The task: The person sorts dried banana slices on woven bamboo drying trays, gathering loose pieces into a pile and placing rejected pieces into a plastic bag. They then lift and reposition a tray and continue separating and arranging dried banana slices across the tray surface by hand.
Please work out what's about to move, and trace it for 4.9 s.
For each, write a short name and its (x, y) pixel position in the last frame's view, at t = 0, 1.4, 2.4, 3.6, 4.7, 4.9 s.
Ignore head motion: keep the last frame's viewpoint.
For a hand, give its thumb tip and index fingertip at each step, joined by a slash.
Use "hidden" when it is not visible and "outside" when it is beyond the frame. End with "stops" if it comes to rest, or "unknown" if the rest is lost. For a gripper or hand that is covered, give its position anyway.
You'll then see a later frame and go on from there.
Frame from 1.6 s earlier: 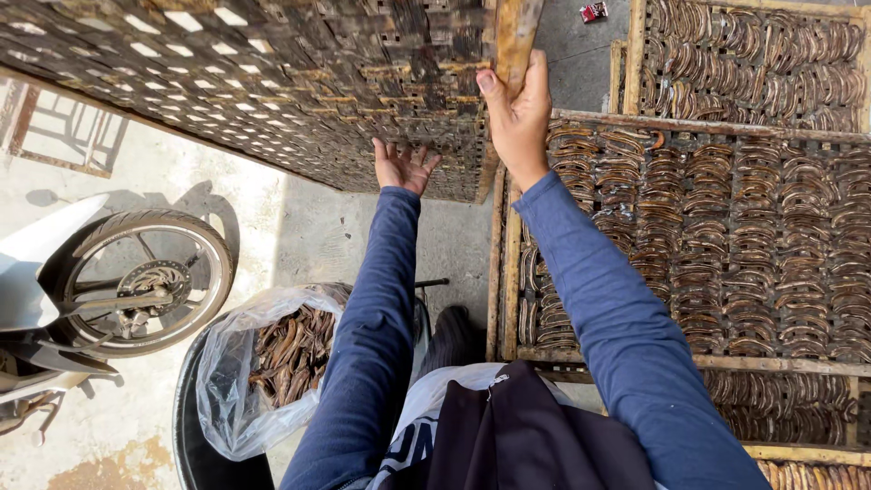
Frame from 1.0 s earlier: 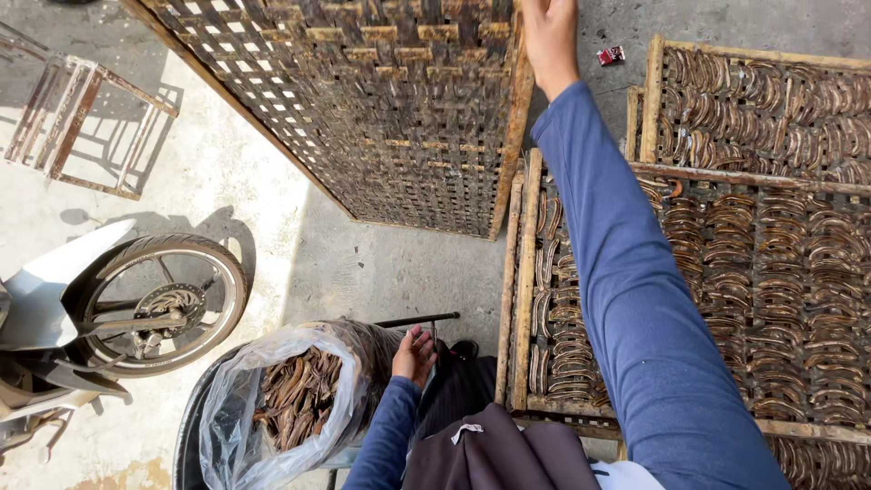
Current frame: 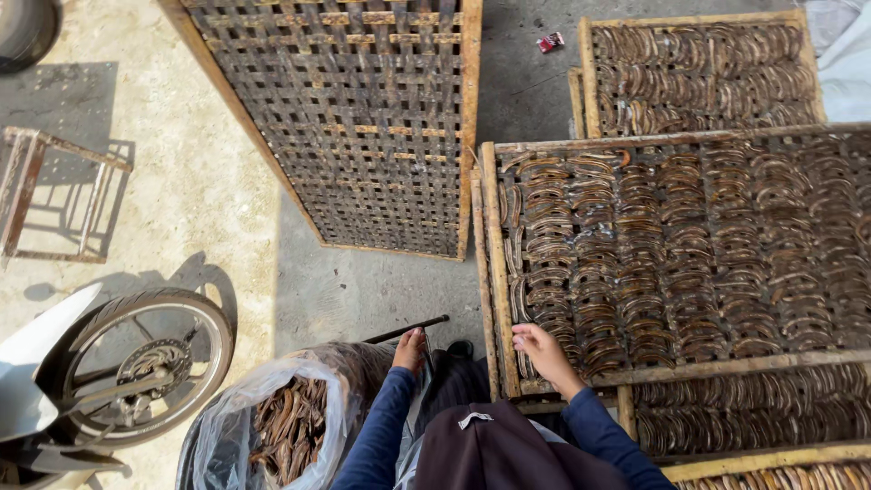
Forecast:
left hand: (421, 318)/(427, 317) outside outside outside outside outside
right hand: (518, 332)/(510, 324) outside outside outside outside outside

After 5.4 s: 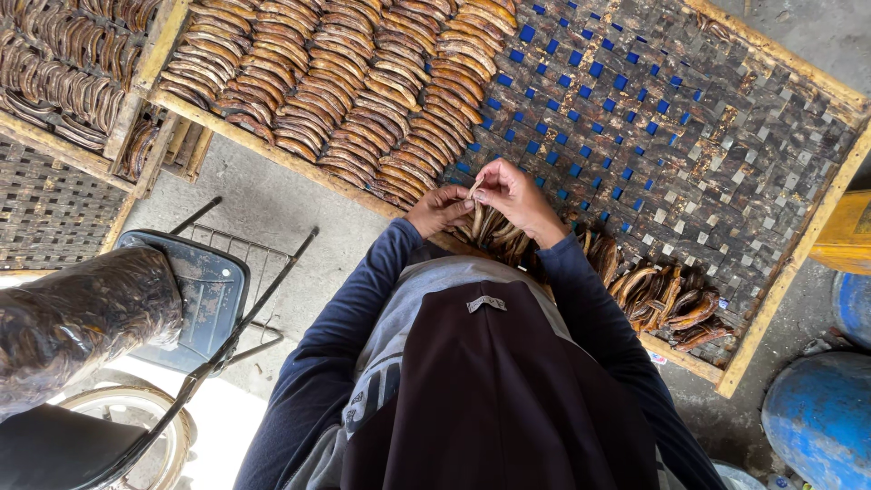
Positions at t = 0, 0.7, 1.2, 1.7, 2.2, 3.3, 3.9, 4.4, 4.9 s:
dried banana slice: (474, 192) (463, 179) (458, 183) (461, 187) stops
dried banana slice: hidden (440, 154) (424, 151) (429, 157) (476, 170) (468, 178) stops
left hand: (469, 206)/(474, 202) (448, 174)/(451, 168) (437, 159)/(433, 162) (433, 168)/(432, 162) (465, 181)/(466, 167) (458, 173)/(449, 169) (442, 168)/(440, 165) (309, 180)/(313, 178) (308, 161)/(317, 166)
right hand: (477, 193)/(480, 181) (474, 188)/(471, 171) (482, 185)/(480, 180) (484, 190)/(473, 181) (497, 165)/(493, 151) (489, 184)/(491, 180) (512, 188)/(511, 188) (780, 333)/(799, 353) (778, 334)/(755, 363)

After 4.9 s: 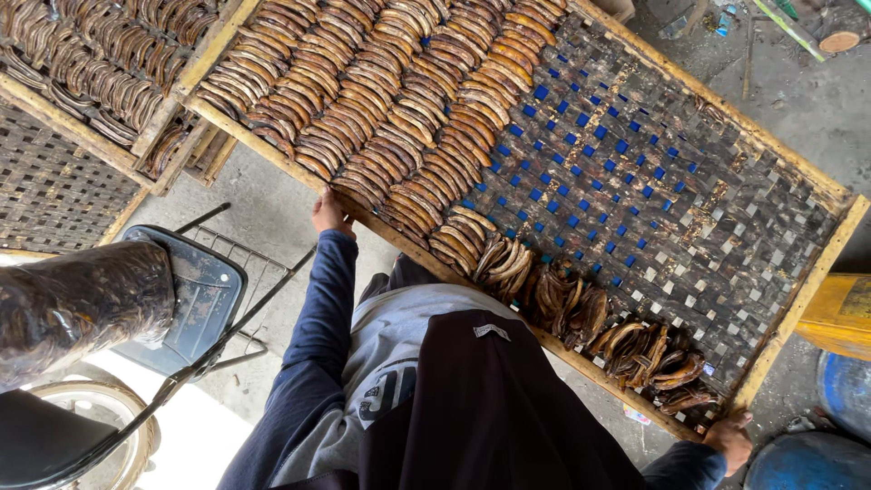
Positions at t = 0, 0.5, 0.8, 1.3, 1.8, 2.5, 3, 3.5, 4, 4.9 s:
woven tray half filled with banana slices: (524, 177) (535, 176) (527, 175) (509, 165) (509, 177) stops
dried banana slice: hidden hidden hidden hidden hidden (526, 244) (507, 251) (498, 235) (469, 207) (477, 212)
dried banana slice: hidden hidden hidden hidden hidden hidden (488, 216) (472, 214) (431, 180) (453, 187)
curved dried banana slice: hidden hidden hidden hidden hidden hidden (523, 261) (550, 253) stops
left hand: (321, 180)/(329, 185) (297, 169)/(310, 164) (304, 175)/(311, 173) (305, 201)/(298, 197) (464, 250)/(468, 240) (520, 259)/(529, 235) (499, 225)/(501, 210) (481, 214)/(479, 206) (449, 188)/(439, 182) (455, 197)/(450, 183)
right hand: (758, 405)/(735, 433) (727, 403)/(707, 422) (734, 393)/(707, 429) (744, 348)/(767, 347) (507, 258)/(517, 246) (533, 236)/(534, 222) (528, 240)/(530, 230) (548, 233)/(559, 221) (479, 215)/(482, 205) (493, 221)/(490, 217)

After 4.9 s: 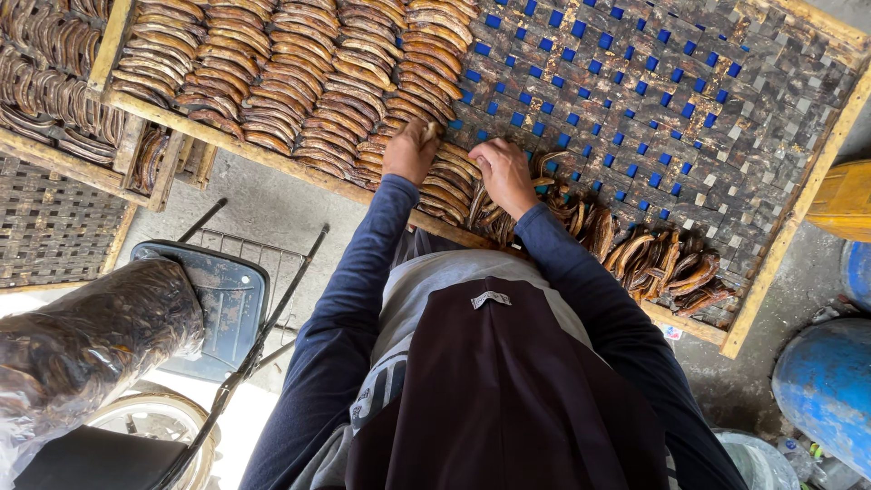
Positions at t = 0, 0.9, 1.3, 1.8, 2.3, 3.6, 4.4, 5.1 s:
dried banana slice: (430, 131) (425, 144) (453, 141) (464, 140) stops
dark dried banana slice: hidden hidden hidden hidden hidden (485, 180) (435, 134) (440, 118)
pale dried banana slice: hidden hidden hidden hidden hidden (489, 171) (418, 140) (430, 121)
left hand: (435, 142)/(427, 127) (428, 135)/(437, 125) (435, 134)/(436, 126) (453, 142)/(450, 130) (444, 140)/(448, 128) (487, 195)/(488, 184) (433, 153)/(428, 148) (446, 139)/(431, 122)
right hand: (481, 160)/(476, 156) (493, 144)/(490, 136) (457, 162)/(466, 138) (474, 151)/(480, 141) (483, 157)/(485, 147) (501, 178)/(500, 162) (508, 154)/(510, 151) (479, 147)/(478, 132)

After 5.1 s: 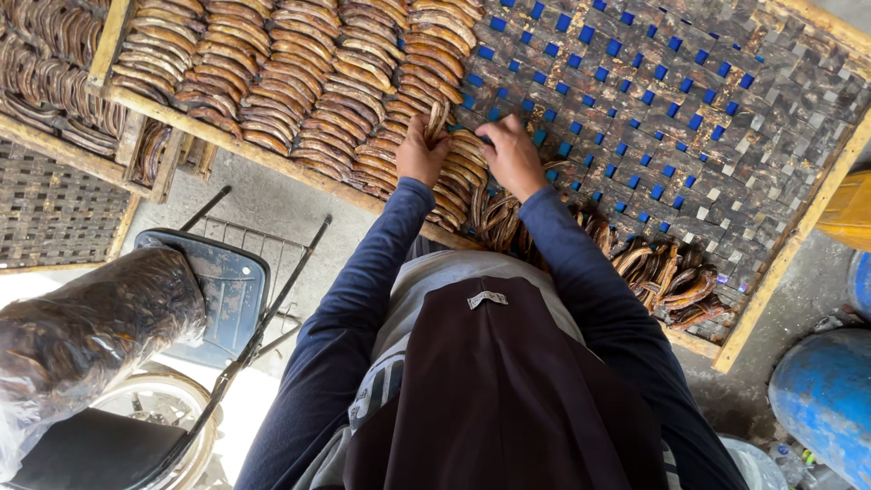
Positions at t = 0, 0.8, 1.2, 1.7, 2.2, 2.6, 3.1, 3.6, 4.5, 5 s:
dark dried banana slice: (442, 118) (472, 124) (477, 128) (468, 125) (481, 120) stops
pale dried banana slice: (433, 120) (450, 112) (451, 122) (433, 106) (464, 101) (465, 104) (472, 121) (481, 118) stops
dried banana slice: hidden hidden hidden hidden hidden hidden hidden hidden (502, 152) (482, 117)
left hand: (449, 138)/(434, 120) (453, 133)/(451, 128) (466, 142)/(458, 129) (429, 121)/(431, 114) (454, 116)/(459, 103) (455, 103)/(447, 86) (457, 120)/(460, 109) (456, 123)/(457, 109) (495, 162)/(496, 166) (469, 115)/(468, 107)
right hand: (481, 148)/(481, 132) (470, 131)/(471, 120) (479, 127)/(470, 119) (483, 133)/(478, 128) (487, 127)/(490, 122) (476, 122)/(477, 112) (493, 137)/(488, 131) (500, 212)/(498, 202) (505, 168)/(514, 151) (494, 123)/(496, 115)

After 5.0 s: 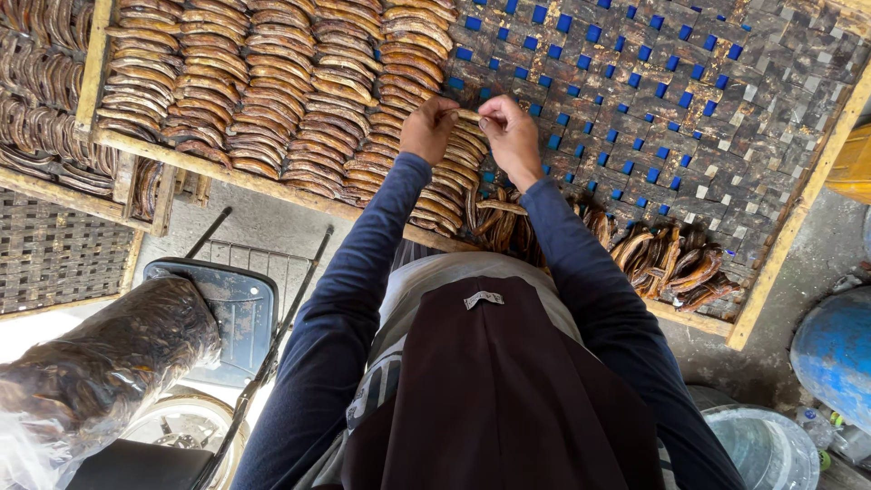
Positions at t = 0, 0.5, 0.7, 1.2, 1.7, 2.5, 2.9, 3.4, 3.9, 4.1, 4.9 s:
dried banana slice: (501, 206) (501, 206) (501, 206) (498, 202) (478, 153) (470, 107) stops
dried banana slice: hidden hidden hidden hidden hidden hidden hidden (482, 147) (466, 102) stops
left hand: (455, 114)/(455, 106) (441, 115)/(445, 102) (442, 115)/(443, 106) (490, 210)/(494, 193) (463, 152)/(461, 144) (441, 107)/(442, 101) (481, 182)/(482, 169) (472, 142)/(471, 127) (449, 97)/(447, 88) (450, 99)/(449, 91) (443, 176)/(443, 168)
right hand: (481, 120)/(483, 112) (486, 124)/(482, 122) (499, 139)/(497, 137) (502, 203)/(506, 196) (491, 163)/(493, 150) (503, 138)/(510, 141) (502, 192)/(514, 190) (489, 162)/(494, 148) (490, 108)/(490, 105) (498, 117)/(496, 113) (471, 227)/(475, 204)

